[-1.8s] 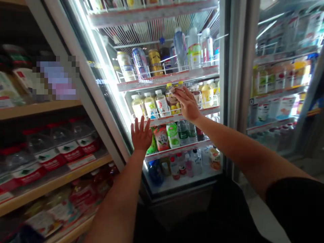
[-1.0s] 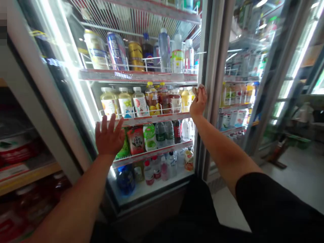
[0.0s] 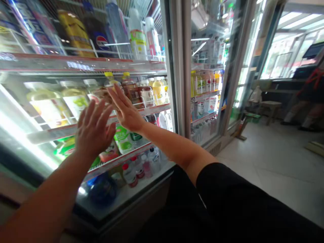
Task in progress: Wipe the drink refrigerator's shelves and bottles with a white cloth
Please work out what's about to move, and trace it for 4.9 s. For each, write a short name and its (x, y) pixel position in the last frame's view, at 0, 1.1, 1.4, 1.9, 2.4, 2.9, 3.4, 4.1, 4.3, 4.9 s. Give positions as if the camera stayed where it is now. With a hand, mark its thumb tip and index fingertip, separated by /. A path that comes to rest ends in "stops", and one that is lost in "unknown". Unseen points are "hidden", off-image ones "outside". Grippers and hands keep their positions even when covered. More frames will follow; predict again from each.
white patterned cloth: (107, 94) (123, 105) (89, 80) (103, 100) (107, 118) (94, 118) (82, 130) (37, 120) (43, 135) (71, 157)
left hand: (115, 126)/(110, 106) (129, 119)/(138, 113) (116, 100)/(118, 84) (108, 112)/(113, 102) (112, 130)/(119, 118) (99, 132)/(106, 119) (90, 143)/(92, 130) (65, 139)/(56, 121) (72, 150)/(59, 136) (89, 166)/(82, 153)
right hand: (118, 106)/(105, 92) (148, 107)/(150, 94) (147, 109)/(149, 96) (149, 110)/(151, 97) stops

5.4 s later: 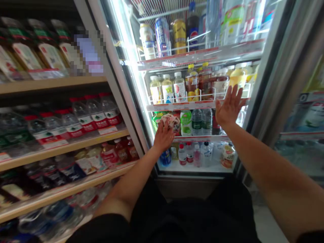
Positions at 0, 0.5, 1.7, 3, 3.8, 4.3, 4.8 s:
white patterned cloth: (171, 122) (170, 124) (169, 110) (171, 110) (169, 117) (158, 117) (150, 111)
left hand: (173, 132)/(173, 123) (173, 134)/(174, 125) (175, 123)/(174, 112) (175, 121)/(176, 112) (173, 127)/(174, 119) (163, 127)/(163, 118) (159, 122)/(156, 111)

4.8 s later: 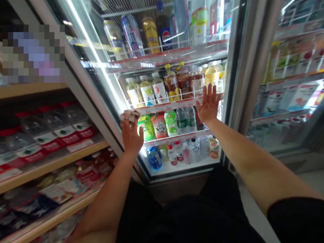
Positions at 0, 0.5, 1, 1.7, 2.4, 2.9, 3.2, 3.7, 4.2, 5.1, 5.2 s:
white patterned cloth: (130, 117) (123, 110) (122, 107) (147, 114) (160, 105) (172, 107) (164, 119) (171, 117) (167, 138) (190, 130) (192, 128)
left hand: (142, 127)/(137, 117) (138, 121)/(129, 111) (138, 119)/(129, 109) (155, 127)/(152, 116) (165, 120)/(165, 110) (175, 120)/(178, 110) (165, 128)/(171, 122) (145, 121)/(140, 109) stops
right hand: (197, 100)/(205, 85) (197, 101)/(204, 85) (197, 101)/(204, 85) (197, 101)/(204, 86) (197, 101)/(204, 86) (192, 104)/(193, 85) (171, 123)/(161, 117) (175, 123)/(166, 117) (173, 141)/(163, 140) (198, 130)/(187, 128) (199, 131)/(189, 130)

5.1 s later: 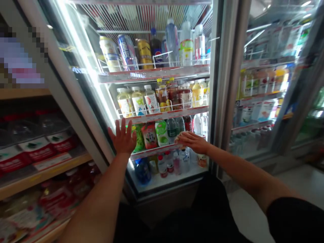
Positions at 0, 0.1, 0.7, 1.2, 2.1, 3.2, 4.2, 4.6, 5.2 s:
white patterned cloth: (181, 140) (183, 138) (198, 119) (206, 104) (169, 99) (140, 105) (141, 90) (162, 83) (187, 84)
right hand: (188, 139)/(178, 137) (190, 140)/(180, 140) (203, 124)/(195, 118) (207, 114)/(204, 103) (174, 110)/(167, 98) (148, 109)/(134, 104) (151, 99)/(138, 91) (170, 94)/(160, 83) (191, 94)/(185, 83)

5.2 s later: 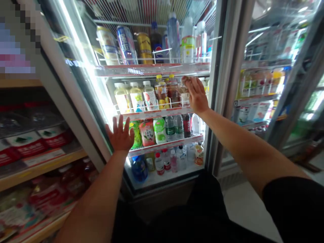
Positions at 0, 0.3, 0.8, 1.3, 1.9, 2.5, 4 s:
white patterned cloth: (187, 82) (201, 79) (208, 82) (203, 89) (174, 88) (161, 82) (160, 99)
right hand: (191, 92)/(185, 81) (202, 91)/(198, 80) (211, 93)/(209, 81) (206, 98)/(204, 87) (181, 97)/(172, 85) (165, 94)/(158, 80) (167, 103)/(156, 97)

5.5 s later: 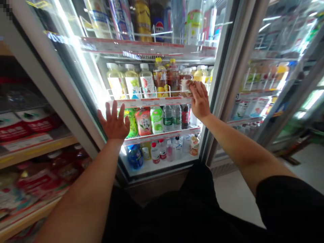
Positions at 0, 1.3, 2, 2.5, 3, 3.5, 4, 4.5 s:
white patterned cloth: (189, 86) (189, 97) (167, 109) (159, 95) (153, 88) (156, 86) (157, 88) (178, 88)
right hand: (194, 98)/(187, 86) (192, 107)/(187, 95) (174, 114)/(163, 107) (165, 104)/(153, 94) (162, 97)/(149, 84) (163, 96)/(151, 82) (165, 96)/(153, 84) (183, 95)/(174, 84)

